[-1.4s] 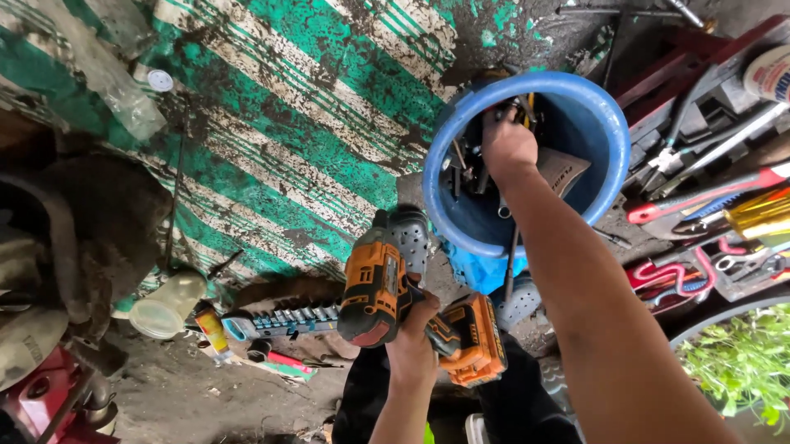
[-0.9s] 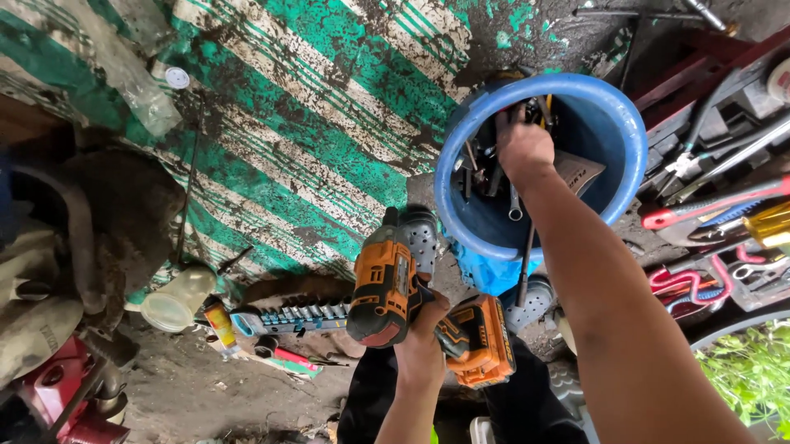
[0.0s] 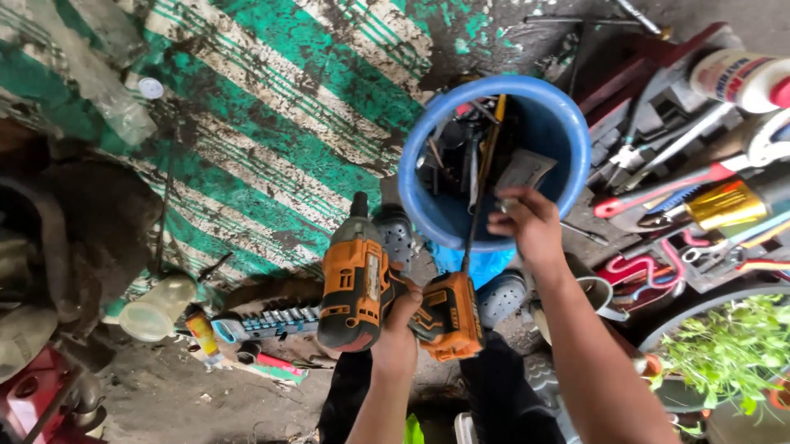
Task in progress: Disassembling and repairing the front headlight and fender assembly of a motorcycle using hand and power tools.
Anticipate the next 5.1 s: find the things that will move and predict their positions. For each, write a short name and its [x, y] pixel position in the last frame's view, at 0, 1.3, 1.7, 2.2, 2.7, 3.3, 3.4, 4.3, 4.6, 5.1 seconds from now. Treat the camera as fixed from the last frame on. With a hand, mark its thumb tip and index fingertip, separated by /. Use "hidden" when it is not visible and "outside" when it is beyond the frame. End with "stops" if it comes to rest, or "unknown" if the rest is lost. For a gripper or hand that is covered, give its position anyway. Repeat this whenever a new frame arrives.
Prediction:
orange cordless impact wrench: [360, 289] [355, 285] [375, 295] [456, 193] [529, 134] [532, 142] stops
metal sliding T-handle wrench: hidden hidden [504, 165] [604, 288] [620, 277] [647, 329] [620, 340] [530, 399] [511, 370] [393, 353]
chrome socket: hidden hidden hidden hidden hidden [632, 311] [605, 327] [495, 396] [361, 352] [278, 362]
left hand: [414, 294]/[406, 294] [412, 294]/[406, 293] [421, 297]/[399, 279] [465, 215]/[447, 184] [520, 154]/[490, 127] [513, 275]/[522, 264] [523, 300]/[539, 304] [511, 405]/[501, 376] [374, 356]/[373, 347] [272, 364]/[283, 356]
right hand: [511, 204]/[500, 195] [479, 130]/[472, 107] [505, 170]/[505, 171] [608, 287]/[608, 275] [641, 262]/[633, 258] [678, 312]/[658, 319] [635, 319]/[626, 329] [538, 390]/[522, 375] [504, 366]/[499, 367] [381, 363]/[389, 342]

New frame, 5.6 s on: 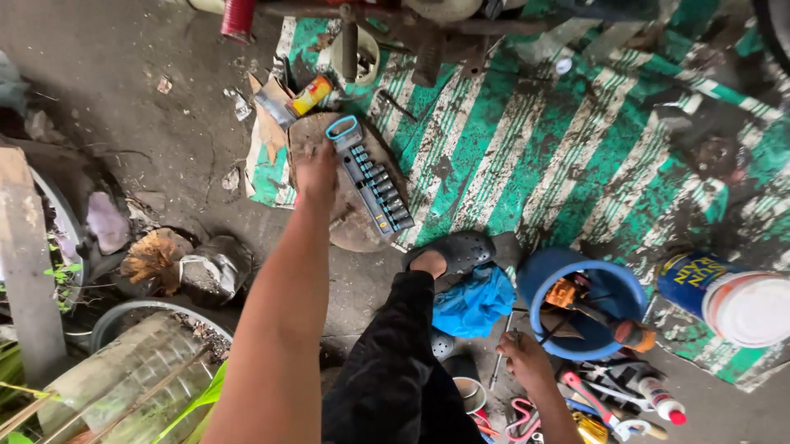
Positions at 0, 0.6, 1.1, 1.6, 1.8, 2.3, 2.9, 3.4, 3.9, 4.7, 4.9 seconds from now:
metal sliding T-handle wrench: [501, 352] outside outside hidden hidden hidden hidden hidden outside outside outside
left hand: [326, 155]/[334, 161] outside outside unknown
right hand: [503, 335]/[499, 342] outside outside unknown

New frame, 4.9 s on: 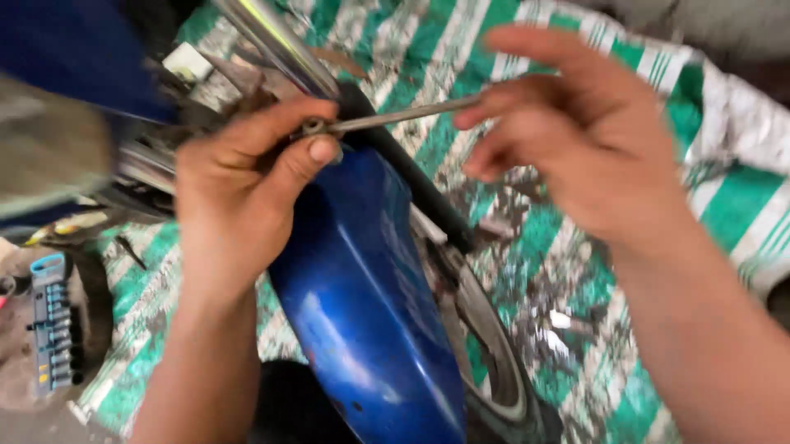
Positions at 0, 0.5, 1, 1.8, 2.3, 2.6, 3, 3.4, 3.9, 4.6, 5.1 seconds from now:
metal sliding T-handle wrench: [395, 117] [341, 96] [334, 100] [316, 140] [310, 142] [311, 141] hidden hidden hidden [327, 108] [332, 86]
chrome socket: [315, 128] hidden hidden hidden hidden hidden hidden hidden hidden [337, 121] hidden
left hand: [333, 148]/[327, 118] [314, 120]/[318, 93] [318, 117]/[316, 88] [317, 127]/[315, 91] [320, 127]/[320, 89] [337, 122]/[328, 88] [280, 106]/[307, 93] [275, 104]/[292, 91] [278, 141]/[285, 127] [299, 118]/[287, 105] [309, 103]/[292, 98]
right hand: [504, 130]/[485, 62] [374, 58]/[377, 73] [368, 91]/[371, 81] [323, 214]/[319, 192] [307, 205]/[299, 184] [274, 202]/[278, 186] [239, 214]/[253, 179] [202, 202]/[245, 170] [246, 175]/[273, 145] [344, 88]/[353, 76] [361, 58]/[366, 60]

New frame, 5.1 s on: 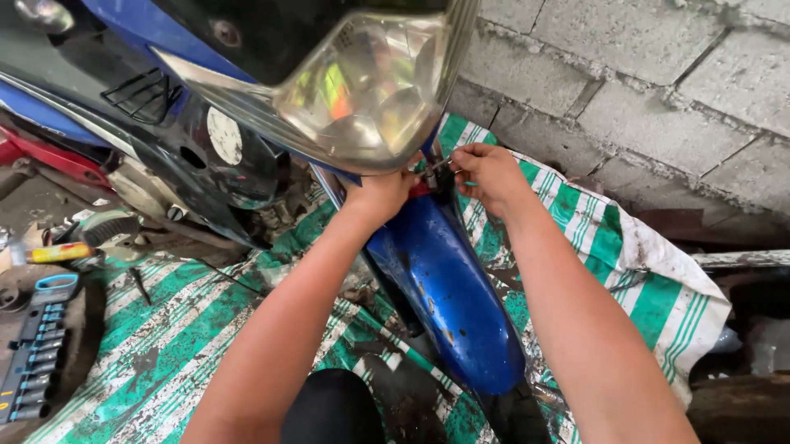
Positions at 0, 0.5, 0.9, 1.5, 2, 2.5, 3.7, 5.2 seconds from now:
metal sliding T-handle wrench: [433, 166] [435, 168] [443, 164] [451, 162] [453, 168] [434, 191] [420, 174] [426, 172]
left hand: [423, 172]/[409, 168] [439, 179]/[426, 166] [440, 177]/[427, 168] [438, 176]/[424, 168] [438, 176]/[426, 169] [431, 186]/[431, 168] [420, 189]/[433, 158] [426, 183]/[408, 180]
right hand: [453, 155]/[452, 158] [450, 151]/[451, 154] [474, 139]/[473, 144] [484, 139]/[487, 143] [490, 150]/[495, 156] [437, 246]/[440, 215] [357, 267]/[375, 208] [431, 179]/[438, 169]

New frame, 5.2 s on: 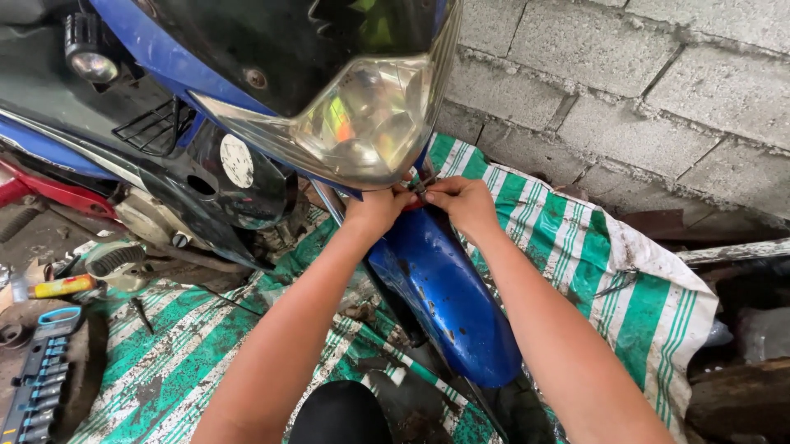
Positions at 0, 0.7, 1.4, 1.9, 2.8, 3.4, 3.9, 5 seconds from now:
metal sliding T-handle wrench: [417, 189] [433, 181] [435, 178] [439, 178] [433, 201] [416, 212] [420, 198] [422, 190]
left hand: [418, 199]/[401, 197] [420, 187]/[404, 183] [425, 190]/[420, 180] [420, 184]/[420, 181] [415, 177]/[413, 174] [434, 196]/[425, 177] [429, 207]/[419, 185] [413, 196]/[404, 205]
right hand: [423, 195]/[429, 186] [421, 197]/[426, 187] [455, 156]/[450, 163] [465, 163]/[461, 167] [446, 226]/[455, 228] [412, 241]/[419, 236] [401, 236]/[412, 248] [421, 202]/[430, 190]

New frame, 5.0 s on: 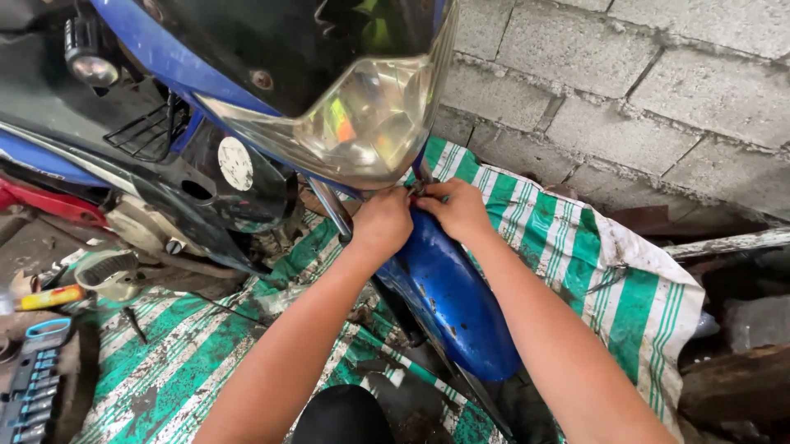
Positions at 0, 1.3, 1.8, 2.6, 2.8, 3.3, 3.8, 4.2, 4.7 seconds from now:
metal sliding T-handle wrench: [416, 191] [398, 196] [402, 190] [422, 171] [452, 177] [607, 263] [603, 248] [611, 255] [589, 264]
chrome socket: hidden hidden hidden hidden hidden [598, 267] [622, 269] [636, 277] [612, 285]
left hand: [408, 197]/[399, 206] [363, 200]/[367, 214] [371, 186]/[372, 193] [411, 182]/[403, 175] [415, 183]/[414, 175] [407, 194]/[413, 187] [467, 371]/[440, 317] [491, 377]/[483, 358] [489, 386]/[496, 356]
right hand: [416, 203]/[424, 191] [413, 198]/[417, 190] [414, 198]/[418, 188] [445, 163]/[445, 155] [492, 172]/[491, 168] [608, 264]/[611, 263] [640, 264]/[637, 269] [650, 272]/[648, 276] [630, 276]/[630, 278]

